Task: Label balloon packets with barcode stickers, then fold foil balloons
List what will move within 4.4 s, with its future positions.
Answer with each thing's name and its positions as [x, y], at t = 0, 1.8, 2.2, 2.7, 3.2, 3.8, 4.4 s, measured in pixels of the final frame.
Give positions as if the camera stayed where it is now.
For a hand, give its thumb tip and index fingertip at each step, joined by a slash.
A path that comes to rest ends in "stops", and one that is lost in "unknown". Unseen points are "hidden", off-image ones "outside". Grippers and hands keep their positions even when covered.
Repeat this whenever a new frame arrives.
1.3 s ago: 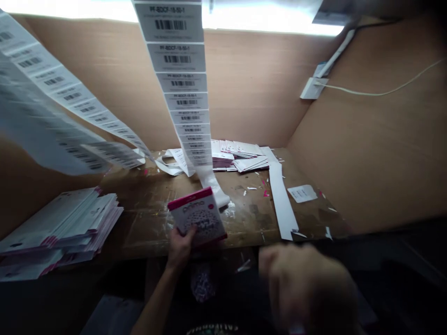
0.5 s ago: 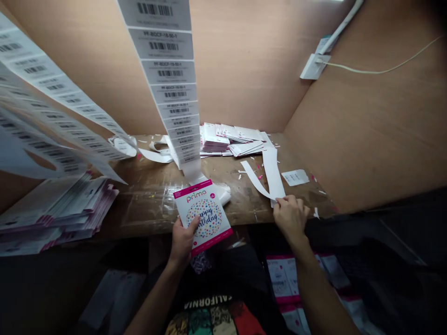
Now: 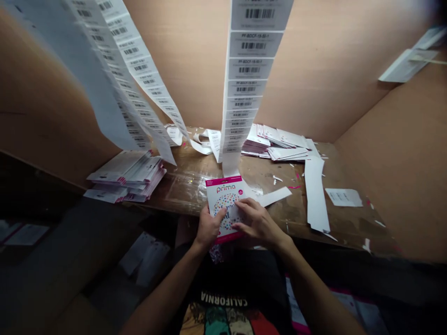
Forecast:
bundle of pink birthday balloon packets: [227, 207] [237, 218] [236, 219] [197, 206] [240, 205] [235, 179] [227, 179]
white paper band: [269, 198] [197, 213] [235, 215] [197, 205] [241, 203] [235, 176] [227, 175]
piece of sticker backing paper: hidden hidden hidden [248, 199] [263, 238] [259, 221] [283, 226]
left hand: [227, 207]/[223, 200] [214, 207]/[227, 207] [221, 211]/[223, 217] [202, 206]/[196, 203] [236, 204]/[233, 196] [236, 178]/[231, 172] [231, 178]/[225, 173]
right hand: [236, 221]/[234, 206] [248, 211]/[251, 204] [247, 211]/[251, 204] [255, 203]/[256, 201] [256, 216]/[252, 212] [268, 232]/[265, 227] [296, 230]/[295, 230]

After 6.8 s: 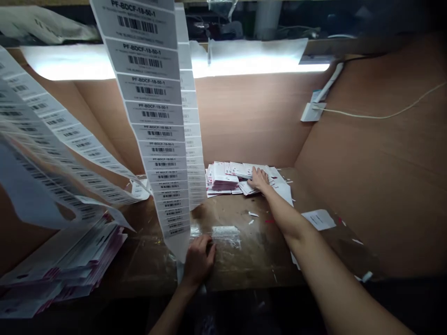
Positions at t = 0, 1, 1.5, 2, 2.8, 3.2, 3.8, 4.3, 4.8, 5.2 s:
bundle of pink birthday balloon packets: [244, 172] [244, 234] [235, 239] [226, 243] [220, 252] [208, 254] [203, 259] [217, 268] [221, 299] [216, 332]
white paper band: hidden hidden hidden [284, 223] [273, 227] [265, 226] [248, 242] [226, 268] [281, 237] [235, 290]
left hand: [213, 245]/[214, 242] [238, 244]/[232, 224] unknown
right hand: [250, 180]/[254, 169] [252, 244]/[251, 227] outside [311, 267]/[303, 266] [269, 232]/[274, 241] [246, 234]/[244, 234] [217, 273]/[211, 262] [236, 258]/[237, 251] [287, 246]/[291, 236] [241, 299]/[238, 292]

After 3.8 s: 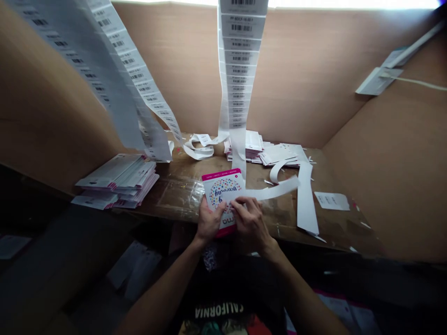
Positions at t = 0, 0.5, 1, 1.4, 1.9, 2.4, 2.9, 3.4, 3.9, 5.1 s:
bundle of pink birthday balloon packets: [223, 199] [235, 207] [237, 224] [231, 242] [242, 215] [245, 224] [249, 216] [252, 220] [248, 222] [236, 198]
white paper band: [265, 194] [242, 209] [298, 194] [249, 222] [251, 221] [249, 221] [252, 208] [218, 209] [247, 218] [235, 196]
left hand: [226, 201]/[218, 193] [232, 208]/[224, 199] [232, 227]/[236, 216] [246, 217]/[240, 214] [228, 207]/[222, 202] [242, 216]/[234, 206] [229, 206]/[239, 211] [232, 211]/[244, 216] [236, 213]/[238, 218] [236, 197]/[232, 190]
right hand: [234, 210]/[230, 202] [252, 203]/[253, 200] [304, 200]/[307, 196] [255, 227]/[251, 223] [267, 222]/[265, 219] [260, 219]/[254, 214] [263, 210]/[256, 208] [263, 213]/[258, 214] [255, 219]/[252, 215] [351, 189]/[347, 196]

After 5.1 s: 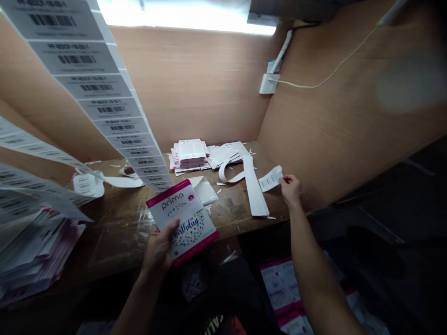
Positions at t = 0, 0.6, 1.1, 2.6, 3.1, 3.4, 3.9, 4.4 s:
bundle of pink birthday balloon packets: [182, 221] [199, 216] [191, 215] [246, 218] [298, 296] hidden hidden hidden
white paper band: [181, 219] [196, 211] [188, 211] [246, 215] hidden hidden hidden hidden
small barcode sticker sheet: [271, 179] [215, 249] [207, 251] hidden [203, 216] [175, 208] [179, 223] [175, 225]
left hand: [181, 221]/[177, 214] [192, 215]/[192, 211] [184, 212]/[183, 209] [231, 249]/[226, 230] [192, 206]/[186, 198] [167, 203]/[167, 199] [154, 214]/[159, 211] [147, 214]/[153, 210]
right hand: [275, 173]/[277, 178] [218, 230]/[225, 220] [217, 239]/[213, 239] [265, 214]/[260, 216] [298, 271]/[304, 279] [283, 212]/[280, 214] [201, 163]/[196, 150] [196, 156]/[192, 153]

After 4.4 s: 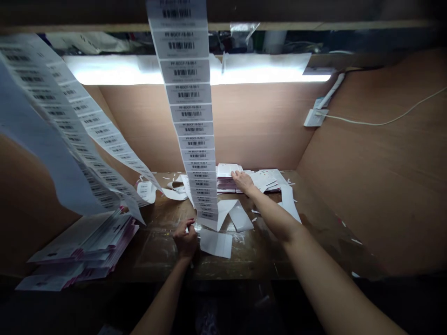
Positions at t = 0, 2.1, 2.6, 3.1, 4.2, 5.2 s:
bundle of pink birthday balloon packets: [228, 171] [238, 272] [234, 274] [237, 272] [198, 252] [241, 257]
white paper band: hidden [247, 259] [235, 266] [235, 264] [197, 247] [239, 251]
small barcode sticker sheet: [215, 243] hidden hidden hidden [244, 238] [256, 300]
left hand: [190, 225]/[195, 222] [232, 261]/[226, 250] [226, 262]/[224, 251] unknown
right hand: [237, 178]/[233, 174] [266, 255]/[274, 256] [245, 260]/[243, 253] [249, 262]/[247, 253] [242, 264]/[249, 242] [264, 304]/[254, 287]

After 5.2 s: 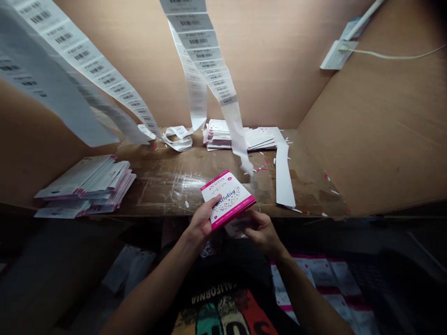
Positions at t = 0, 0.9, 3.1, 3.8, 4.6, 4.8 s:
bundle of pink birthday balloon packets: [228, 199] [219, 193] [309, 288] hidden hidden hidden
bundle of pink birthday balloon packets: [259, 139] [259, 139] [259, 139] [255, 138] [242, 181] [242, 182]
white paper band: [226, 195] [217, 188] hidden hidden hidden hidden
small barcode sticker sheet: [236, 226] [231, 223] [229, 200] [205, 196] [199, 191] [199, 191]
left hand: [224, 196]/[227, 195] [214, 192]/[214, 189] [234, 196]/[228, 186] [199, 180]/[198, 178] [236, 193]/[225, 175] [235, 193]/[230, 184]
right hand: [242, 229]/[235, 218] [241, 223]/[235, 223] [324, 280]/[328, 286] [255, 149]/[250, 137] [253, 188]/[251, 180] [257, 186]/[256, 176]

